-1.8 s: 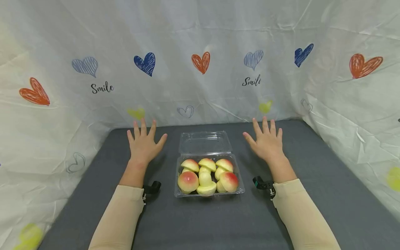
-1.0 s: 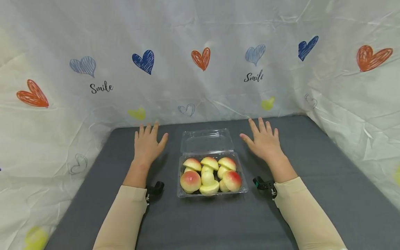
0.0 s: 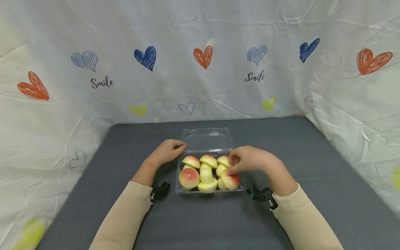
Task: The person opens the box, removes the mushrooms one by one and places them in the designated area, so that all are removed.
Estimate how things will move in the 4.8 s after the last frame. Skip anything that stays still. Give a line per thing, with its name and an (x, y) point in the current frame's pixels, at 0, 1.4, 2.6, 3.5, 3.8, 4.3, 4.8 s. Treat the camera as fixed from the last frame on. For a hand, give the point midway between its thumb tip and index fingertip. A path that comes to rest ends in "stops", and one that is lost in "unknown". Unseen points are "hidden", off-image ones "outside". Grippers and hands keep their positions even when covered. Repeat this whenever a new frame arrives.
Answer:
yellow mushroom with red cap: (229, 180) (233, 158) (251, 148) (244, 152) (244, 152) (240, 153) (240, 153)
right hand: (228, 170) (233, 158) (245, 144) (240, 146) (240, 146) (239, 140) (229, 147)

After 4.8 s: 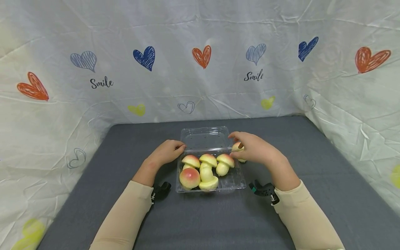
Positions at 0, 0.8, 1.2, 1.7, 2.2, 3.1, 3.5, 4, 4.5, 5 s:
yellow mushroom with red cap: (224, 164) (223, 164) (223, 165) (223, 163) (229, 156) (247, 146) (256, 145) (257, 148) stops
right hand: (228, 146) (224, 160) (225, 162) (225, 159) (230, 153) (248, 140) (255, 139) (256, 142) (255, 145) (252, 142)

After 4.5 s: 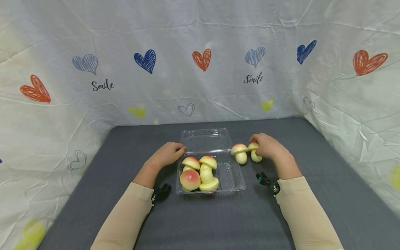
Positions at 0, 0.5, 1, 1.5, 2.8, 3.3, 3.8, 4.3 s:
yellow mushroom with red cap: (208, 163) (208, 163) (208, 163) (208, 163) (210, 165) (213, 161) (219, 156) (229, 151)
right hand: (254, 147) (252, 144) (237, 142) (217, 154) (209, 163) (214, 159) (220, 154) (230, 148)

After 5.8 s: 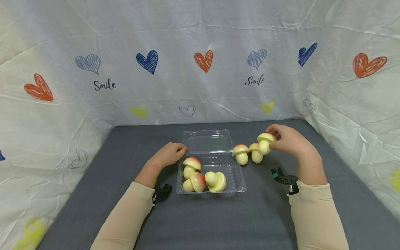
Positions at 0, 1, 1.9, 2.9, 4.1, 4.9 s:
yellow mushroom with red cap: (266, 143) (276, 150) stops
right hand: (267, 140) (277, 145) (273, 147) (259, 139) (218, 167) (213, 179)

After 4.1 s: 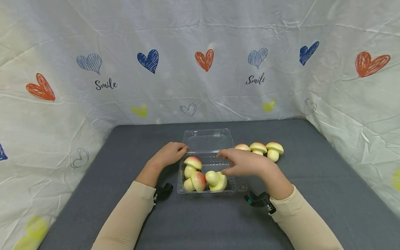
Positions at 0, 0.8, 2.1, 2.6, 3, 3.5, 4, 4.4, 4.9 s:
yellow mushroom with red cap: (216, 181) (216, 178) (231, 159) (245, 155) (247, 160) (247, 169) (245, 171) (245, 172) (246, 175)
right hand: (218, 166) (213, 178) (230, 157) (243, 154) (249, 157) (248, 164) (244, 164) (244, 163) (241, 159)

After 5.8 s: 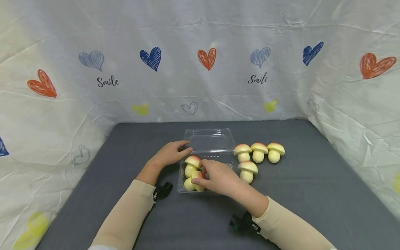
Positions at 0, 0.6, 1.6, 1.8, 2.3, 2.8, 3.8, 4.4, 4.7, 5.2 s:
yellow mushroom with red cap: (195, 182) (197, 180) (226, 168) (236, 168) (254, 164) (264, 162) (264, 169) stops
right hand: (195, 177) (195, 179) (219, 168) (231, 167) (250, 162) (260, 160) (260, 166) (258, 157) (249, 151) (227, 153)

